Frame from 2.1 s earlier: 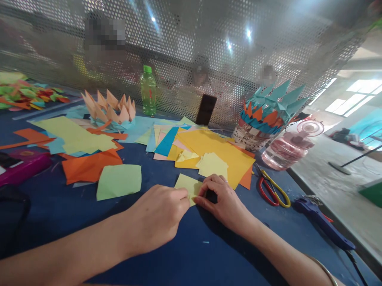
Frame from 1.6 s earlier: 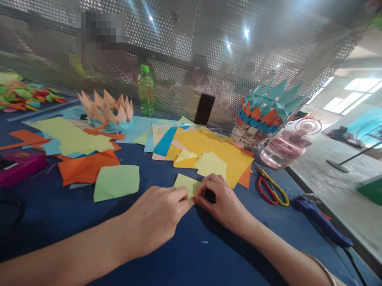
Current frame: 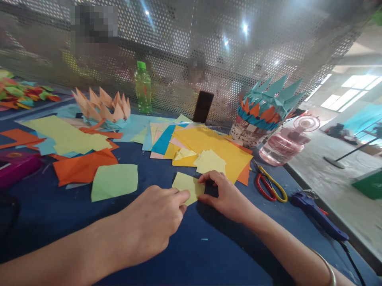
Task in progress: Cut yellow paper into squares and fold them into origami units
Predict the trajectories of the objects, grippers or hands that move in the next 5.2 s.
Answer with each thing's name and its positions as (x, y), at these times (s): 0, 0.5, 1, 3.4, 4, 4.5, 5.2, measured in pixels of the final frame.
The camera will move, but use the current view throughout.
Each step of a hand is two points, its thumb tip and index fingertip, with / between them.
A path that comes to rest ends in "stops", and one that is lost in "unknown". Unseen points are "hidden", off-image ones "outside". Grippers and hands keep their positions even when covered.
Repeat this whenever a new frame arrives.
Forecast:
small pale yellow origami paper: (189, 188) (189, 186) (195, 183) (191, 188) (191, 185) (194, 187) (197, 188)
left hand: (170, 214)/(179, 219) (168, 215)/(176, 221) (176, 210)/(189, 209) (173, 208)/(187, 211) (174, 208)/(194, 205) (175, 214)/(189, 211) (175, 211)/(188, 213)
right hand: (201, 195)/(199, 183) (214, 186)/(198, 171) (211, 185)/(197, 186) (196, 193)/(201, 196) (195, 192)/(201, 193) (198, 193)/(200, 185) (218, 185)/(205, 176)

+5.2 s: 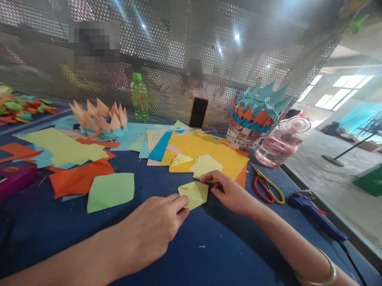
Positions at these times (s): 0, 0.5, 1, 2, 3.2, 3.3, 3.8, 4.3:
small pale yellow origami paper: (193, 195) (192, 194) (193, 194) (187, 205) (186, 201) (186, 201) (190, 201) (190, 201)
left hand: (172, 220)/(185, 221) (172, 217)/(191, 214) unknown
right hand: (215, 190)/(202, 182) (209, 187)/(202, 180) (209, 187)/(201, 188) (195, 210)/(194, 213) (193, 223)/(195, 219) (196, 224)/(194, 219) (199, 206)/(194, 209) (198, 206)/(195, 209)

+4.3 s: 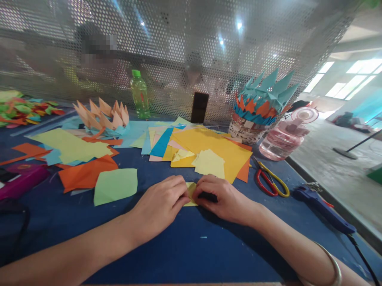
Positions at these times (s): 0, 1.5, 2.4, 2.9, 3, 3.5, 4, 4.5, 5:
small pale yellow origami paper: (191, 194) (187, 193) (185, 193) (185, 193) (185, 194) (184, 194) stops
left hand: (188, 196)/(185, 202) (180, 209)/(183, 216) (195, 213)/(185, 221) (191, 210)/(182, 225) (191, 210)/(181, 225) (189, 210)/(180, 224) (184, 212)/(174, 218) (176, 217)/(163, 222) (179, 210)/(166, 216)
right hand: (199, 199)/(195, 202) (214, 204)/(192, 212) (213, 204)/(194, 212) (212, 204)/(194, 214) (213, 204)/(195, 214) (207, 200)/(197, 208) (187, 202)/(189, 201) (192, 202)/(182, 206) (193, 203)/(183, 207)

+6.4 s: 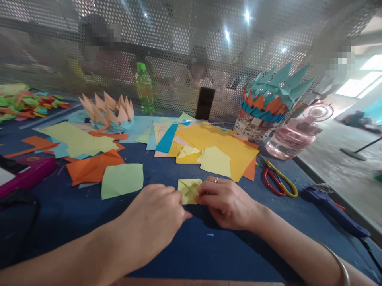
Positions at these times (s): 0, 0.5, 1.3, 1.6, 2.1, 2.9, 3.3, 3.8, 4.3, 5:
small pale yellow origami paper: (189, 191) (191, 191) (198, 188) (198, 189) (199, 188) (199, 188) (199, 187) (200, 188) stops
left hand: (186, 210)/(178, 215) (197, 213)/(199, 213) (194, 210)/(196, 208) (195, 212)/(197, 209) (197, 211)/(202, 206) (197, 211)/(195, 214) (197, 210)/(202, 204) (196, 217)/(197, 207) (197, 220)/(195, 207) (199, 215)/(196, 207)
right hand: (210, 202)/(200, 210) (213, 191)/(192, 186) (205, 197)/(200, 199) (208, 194)/(201, 199) (207, 197)/(202, 200) (212, 198)/(206, 204) (214, 199)/(206, 205) (221, 198)/(208, 207) (221, 197)/(212, 207) (220, 186)/(205, 187)

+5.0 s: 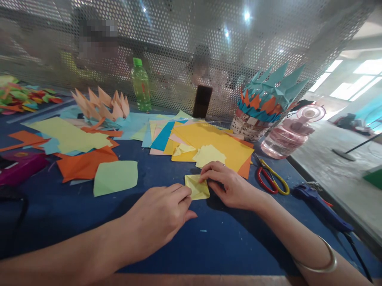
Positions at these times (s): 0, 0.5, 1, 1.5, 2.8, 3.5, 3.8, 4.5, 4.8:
left hand: (193, 212)/(190, 205) (191, 209)/(195, 196) (191, 207)/(192, 199) (193, 208)/(193, 198) (198, 217)/(196, 196) (199, 212)/(199, 199) (199, 213)/(197, 200) (203, 211)/(201, 197) (200, 215)/(200, 196)
right hand: (214, 183)/(199, 184) (206, 189)/(199, 190) (209, 189)/(203, 194) (211, 191)/(203, 198) (221, 180)/(202, 179) (208, 189)/(203, 191) (209, 187)/(204, 191) (214, 191)/(207, 199) (216, 192)/(205, 199)

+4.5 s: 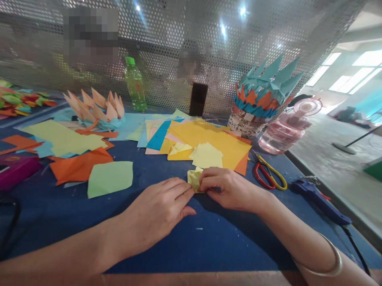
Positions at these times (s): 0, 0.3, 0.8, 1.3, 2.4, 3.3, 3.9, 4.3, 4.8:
small pale yellow origami paper: (195, 180) (196, 179) (196, 180) (196, 180) (199, 182) (197, 193) (195, 196) (191, 177) (189, 179)
left hand: (197, 210)/(197, 195) (196, 213)/(195, 195) (196, 215)/(193, 195) (194, 216)/(192, 195) (194, 210)/(191, 199) (186, 182)/(193, 176) (190, 181)/(193, 181) (187, 173)/(184, 178) (175, 179)/(187, 164)
right hand: (210, 189)/(203, 198) (212, 190)/(200, 197) (212, 191)/(207, 200) (209, 194)/(206, 199) (209, 168)/(208, 172) (203, 176)/(201, 175) (199, 178)/(195, 168) (194, 186)/(193, 178) (206, 177)/(199, 179)

